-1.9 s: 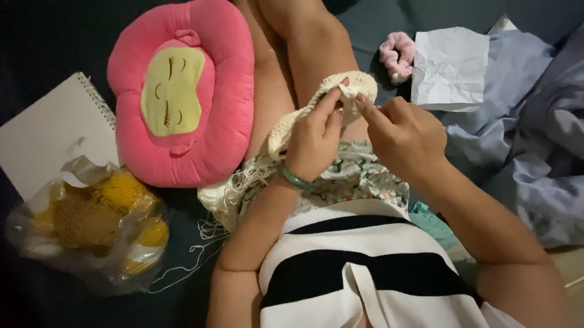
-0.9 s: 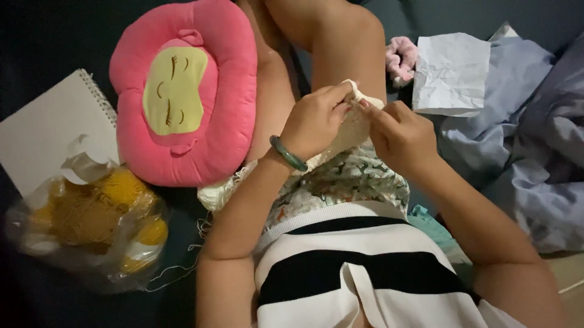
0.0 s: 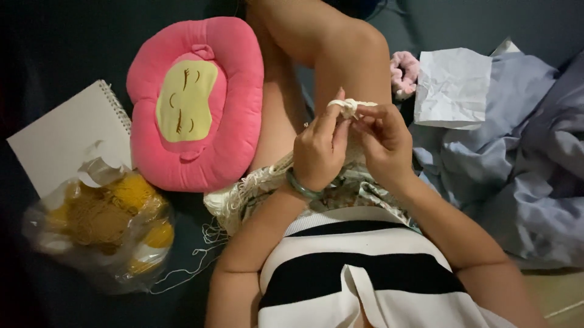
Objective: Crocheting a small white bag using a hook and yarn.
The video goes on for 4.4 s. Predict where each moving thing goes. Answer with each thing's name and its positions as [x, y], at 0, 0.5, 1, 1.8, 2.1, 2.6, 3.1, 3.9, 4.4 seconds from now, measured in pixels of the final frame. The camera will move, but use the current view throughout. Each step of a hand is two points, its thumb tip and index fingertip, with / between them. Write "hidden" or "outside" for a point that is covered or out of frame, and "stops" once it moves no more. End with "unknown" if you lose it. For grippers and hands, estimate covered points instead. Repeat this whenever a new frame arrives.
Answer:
white crocheted bag: [352, 141] [352, 151] [353, 153] [350, 172] [348, 179] [356, 172] [342, 183] [339, 199] [340, 201]
pink-handled crochet hook: hidden hidden hidden [395, 141] [385, 146] [368, 129] [360, 135] [374, 151] [378, 154]
left hand: [349, 120]/[344, 98] [354, 122]/[348, 99] [350, 126]/[350, 105] [346, 141]/[351, 141] [350, 148]/[357, 150] [352, 145]/[349, 113] [364, 151]/[354, 140] [367, 177]/[370, 174] [366, 181]/[360, 183]
right hand: [360, 123]/[359, 108] [365, 124]/[362, 113] [385, 129]/[362, 111] [413, 145]/[365, 132] [399, 150]/[372, 138] [382, 141]/[361, 124] [362, 143]/[358, 128] [391, 144]/[383, 144] [407, 125]/[395, 152]

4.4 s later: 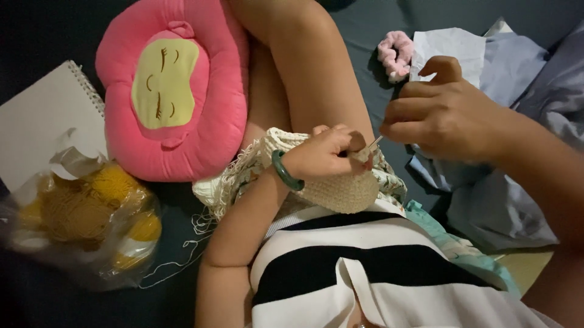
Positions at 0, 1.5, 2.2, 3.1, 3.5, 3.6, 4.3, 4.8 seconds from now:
white crocheted bag: [338, 189] [307, 128] [330, 89] [304, 117] [390, 84] [426, 91] [366, 141] [324, 154]
pink-handled crochet hook: [378, 139] [323, 94] hidden [314, 125] hidden hidden hidden [319, 90]
left hand: [364, 167]/[357, 170] [286, 116]/[303, 88] [134, 284]/[168, 233] [329, 137]/[302, 129] [407, 144]/[423, 140] [430, 155]/[448, 158] [373, 94]/[362, 63] [299, 105]/[292, 82]
right hand: [408, 107]/[396, 136] [325, 99]/[318, 86] [368, 94]/[363, 80] [329, 124]/[327, 122] [450, 116]/[454, 104] unknown

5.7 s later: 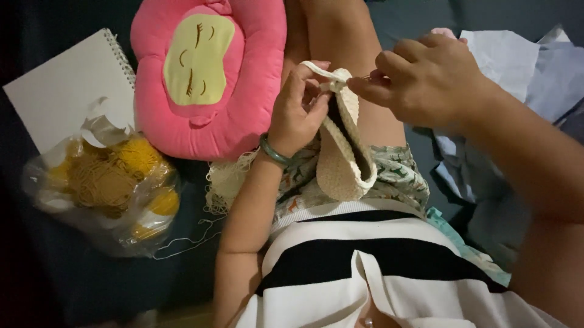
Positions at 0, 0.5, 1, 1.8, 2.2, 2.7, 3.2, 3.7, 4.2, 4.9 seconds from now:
white crocheted bag: [345, 146] [343, 139] [320, 118] [326, 125] [333, 137] [341, 146] [345, 146] [339, 138] stops
pink-handled crochet hook: [369, 78] [347, 67] [330, 50] [355, 72] [368, 84] [355, 85] [330, 91] [338, 85] [331, 82] [349, 83]
left hand: [327, 94]/[326, 70] [333, 82]/[322, 54] [307, 71]/[295, 50] [316, 78]/[302, 49] [322, 91]/[321, 62] [317, 87]/[316, 64] [315, 85]/[314, 66] [311, 83]/[304, 57] [321, 84]/[294, 51] [324, 87]/[299, 35]
right hand: [378, 67]/[356, 79] [372, 58]/[350, 65] [342, 47]/[324, 49] [352, 61]/[334, 63] [369, 82]/[349, 84] [362, 80]/[338, 82] [345, 90]/[328, 84] [338, 88]/[327, 82] [329, 82]/[329, 81] [343, 85]/[336, 80]

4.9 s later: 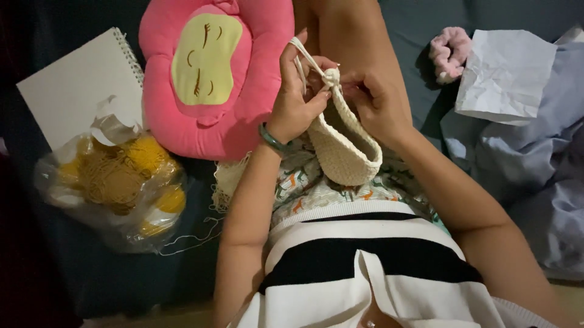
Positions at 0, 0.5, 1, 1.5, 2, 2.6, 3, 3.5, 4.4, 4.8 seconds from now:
white crocheted bag: [343, 138] [344, 139] [346, 136] [347, 141] [350, 142] [353, 136] [353, 136] [382, 159] [347, 202] [356, 220]
pink-handled crochet hook: [356, 85] [360, 84] [368, 80] [374, 82] [373, 79] [361, 76] [368, 79] [372, 83] [375, 103] [380, 119]
left hand: [330, 89]/[305, 36] [329, 91]/[310, 36] [331, 88]/[325, 33] [337, 86]/[350, 40] [349, 84]/[352, 37] [349, 88]/[348, 34] [354, 84]/[347, 25] [353, 95]/[353, 28] [346, 116]/[350, 52] [352, 132]/[360, 70]
right hand: [350, 87]/[343, 81] [359, 83]/[347, 83] [386, 83]/[364, 73] [410, 81]/[382, 75] [373, 82]/[362, 67] [371, 76]/[359, 72] [381, 74]/[376, 76] [383, 85]/[377, 87] [406, 83]/[382, 94] [398, 99]/[394, 121]

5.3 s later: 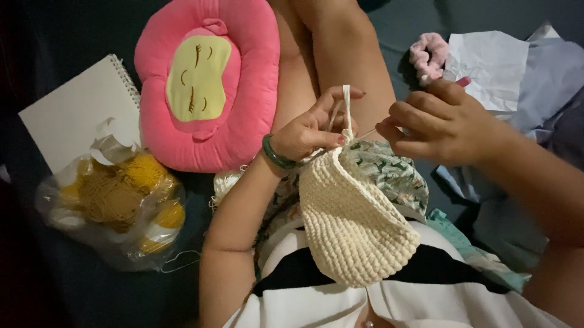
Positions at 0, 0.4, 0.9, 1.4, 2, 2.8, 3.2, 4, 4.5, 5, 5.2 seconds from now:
white crocheted bag: [354, 219] [356, 217] [356, 219] [358, 222] [358, 224] [370, 170] [347, 166] [354, 134] [350, 132] [351, 137] [350, 137]
pink-handled crochet hook: [376, 130] [375, 129] [372, 127] [375, 131] [377, 134] [369, 113] [325, 139] [315, 147] [311, 144] [308, 151] [307, 153]
left hand: [347, 141]/[361, 95] [345, 137]/[356, 94] [349, 141]/[358, 87] [348, 144]/[366, 97] [352, 145]/[370, 100] [338, 111]/[337, 60] [312, 148]/[285, 113] [303, 158]/[287, 138] [285, 165]/[268, 133] [275, 169]/[294, 163] [286, 168]/[296, 161]
right hand: [381, 119]/[402, 135] [395, 118]/[378, 119] [390, 113]/[377, 126] [379, 120]/[395, 128] [387, 120]/[409, 136] [371, 121]/[350, 109] [342, 143]/[317, 131] [324, 155]/[310, 138] [320, 151]/[309, 136] [316, 158]/[302, 142] [316, 161]/[301, 145]

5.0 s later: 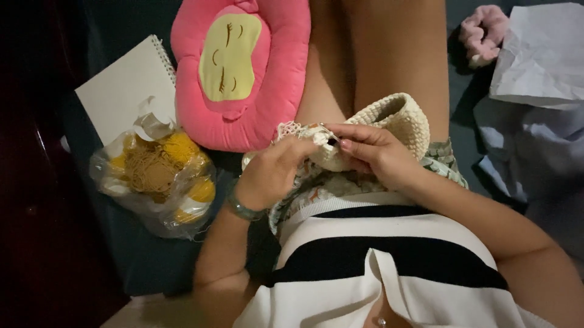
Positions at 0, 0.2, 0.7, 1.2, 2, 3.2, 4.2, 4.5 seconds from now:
white crocheted bag: [381, 124] [381, 124] [381, 123] [373, 120] [363, 123] [365, 126] [363, 121] [361, 120]
left hand: [298, 154]/[318, 149] [310, 154]/[320, 147] [309, 130]/[312, 138] [309, 149]/[310, 142] [325, 166]/[325, 163] [333, 171]/[329, 172] [333, 173]/[331, 174] [313, 177]/[316, 177]
right hand: [343, 145]/[329, 128] [342, 148]/[327, 131] [340, 141]/[326, 125] [335, 149]/[326, 135] [368, 171]/[342, 164] [379, 185]/[348, 169] [368, 177]/[344, 169] [366, 176]/[338, 169]

